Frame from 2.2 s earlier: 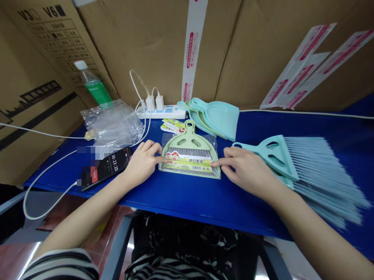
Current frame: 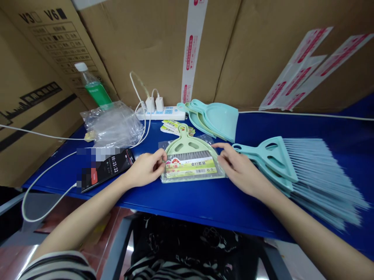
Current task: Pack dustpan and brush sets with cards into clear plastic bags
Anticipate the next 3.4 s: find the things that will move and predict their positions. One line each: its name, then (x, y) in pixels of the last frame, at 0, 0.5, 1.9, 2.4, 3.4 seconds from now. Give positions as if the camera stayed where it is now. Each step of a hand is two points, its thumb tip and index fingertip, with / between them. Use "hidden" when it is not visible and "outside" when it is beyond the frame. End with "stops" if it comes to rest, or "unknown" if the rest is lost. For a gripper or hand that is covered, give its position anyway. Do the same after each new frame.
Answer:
left hand: (163, 164)/(164, 165) (171, 167)/(166, 171) (184, 189)/(193, 175) (178, 186)/(182, 178) (169, 180)/(181, 177)
right hand: (217, 156)/(209, 149) (211, 162)/(208, 144) (204, 173)/(193, 155) (208, 172)/(193, 157) (208, 170)/(199, 163)

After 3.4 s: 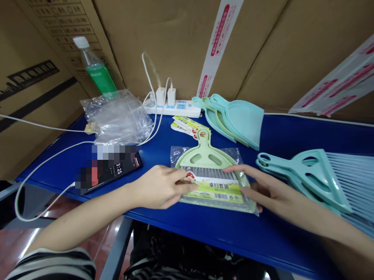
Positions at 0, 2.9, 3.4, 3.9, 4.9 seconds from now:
bagged green dustpan and brush set: (209, 176) hidden hidden outside outside
left hand: (182, 189)/(195, 187) (190, 185)/(201, 187) (189, 189)/(201, 187) (189, 182)/(200, 179) (199, 179)/(205, 177)

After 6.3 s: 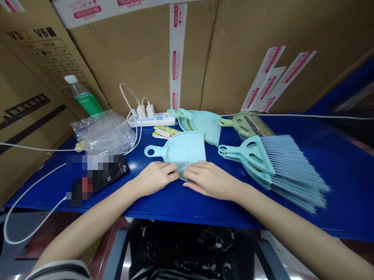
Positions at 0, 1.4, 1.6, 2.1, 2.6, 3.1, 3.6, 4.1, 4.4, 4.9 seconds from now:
light blue dustpan: (184, 150) (188, 171) (189, 175) (190, 184) (190, 185) (190, 182) (189, 182) (189, 182) (189, 182) (184, 181)
light blue hand brush: (265, 155) (225, 146) (210, 154) (194, 164) (185, 174) (187, 176) (186, 175) (185, 175) (185, 176) (179, 175)
left hand: (177, 173)/(174, 177) (184, 192)/(183, 191) (170, 166)/(172, 167) (164, 156)/(172, 161) (165, 160)/(172, 161) (168, 165)/(174, 160) (167, 168)/(175, 161) (167, 168)/(175, 162) (167, 168)/(174, 161) (162, 165)/(171, 160)
right hand: (182, 181)/(187, 181) (197, 157)/(194, 158) (187, 165)/(183, 163) (166, 171)/(165, 166) (170, 170)/(163, 165) (178, 187)/(167, 162) (177, 186)/(167, 164) (176, 186)/(166, 162) (176, 187)/(168, 158) (183, 182)/(176, 156)

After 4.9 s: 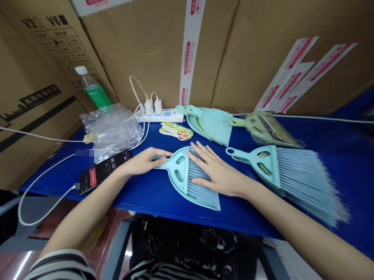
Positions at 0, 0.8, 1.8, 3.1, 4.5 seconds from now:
light blue dustpan: (191, 180) (185, 184) (184, 184) (185, 183) (190, 187)
yellow-green label card: hidden (177, 131) (189, 141) (197, 182) (202, 184)
left hand: (169, 162)/(177, 157) (162, 165)/(164, 168) (162, 164)/(166, 167) (164, 164)/(168, 167) (172, 168)/(175, 169)
right hand: (189, 181)/(183, 153) (188, 135)/(184, 138) (196, 144)/(195, 147) (193, 196)/(186, 158) (207, 151)/(201, 156)

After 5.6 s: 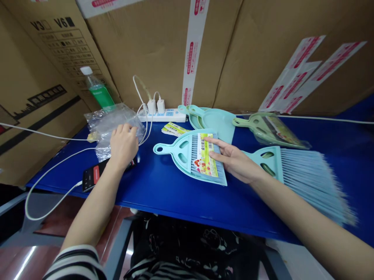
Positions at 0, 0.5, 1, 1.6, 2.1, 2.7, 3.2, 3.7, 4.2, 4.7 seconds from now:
light blue dustpan: (193, 159) (194, 158) (200, 149) (210, 144) (207, 157) (196, 161) (198, 158) (194, 161) (195, 159) (189, 163)
light blue hand brush: (189, 153) (190, 152) (197, 143) (206, 138) (200, 152) (191, 156) (193, 153) (189, 155) (191, 154) (185, 158)
yellow-green label card: (206, 155) (207, 154) (214, 145) (224, 142) (217, 151) (207, 157) (209, 154) (204, 158) (208, 155) (202, 162)
clear plastic bag: (115, 131) (113, 131) (126, 154) (155, 156) (154, 155) (161, 154) (164, 161) (164, 157) (167, 158) (168, 160)
left hand: (135, 136)/(138, 130) (132, 136)/(139, 132) (152, 153)/(156, 154) (180, 194)/(178, 195) (172, 161)/(165, 170) (175, 165)/(180, 169) (172, 159)/(176, 149) (173, 159)/(180, 145) (142, 149)/(148, 145) (152, 150)/(155, 145)
right hand: (206, 151)/(198, 137) (207, 151)/(199, 136) (214, 143)/(208, 129) (221, 139)/(216, 126) (214, 150)/(207, 138) (206, 154)/(199, 143) (208, 152)/(200, 140) (203, 155)/(197, 144) (206, 153)/(199, 140) (202, 156)/(194, 145)

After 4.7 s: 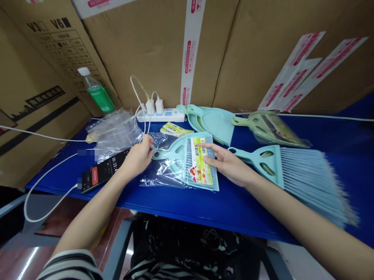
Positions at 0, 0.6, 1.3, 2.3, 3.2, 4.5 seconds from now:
light blue dustpan: (187, 163) (178, 163) (180, 160) (169, 163) (169, 171) (179, 168)
light blue hand brush: (183, 158) (176, 158) (176, 157) (166, 160) (166, 165) (176, 161)
yellow-green label card: (200, 162) (193, 160) (195, 155) (185, 161) (187, 173) (187, 178)
clear plastic bag: (167, 161) (168, 163) (170, 161) (175, 163) (178, 173) (184, 179)
left hand: (150, 150)/(153, 146) (140, 150)/(147, 149) (142, 151)/(149, 150) (128, 156)/(136, 158) (132, 155)/(140, 158) (173, 204)/(181, 208)
right hand: (200, 157)/(192, 145) (199, 160)/(196, 147) (200, 163)/(193, 146) (200, 159)/(190, 154) (208, 157)/(200, 146) (216, 164)/(200, 150)

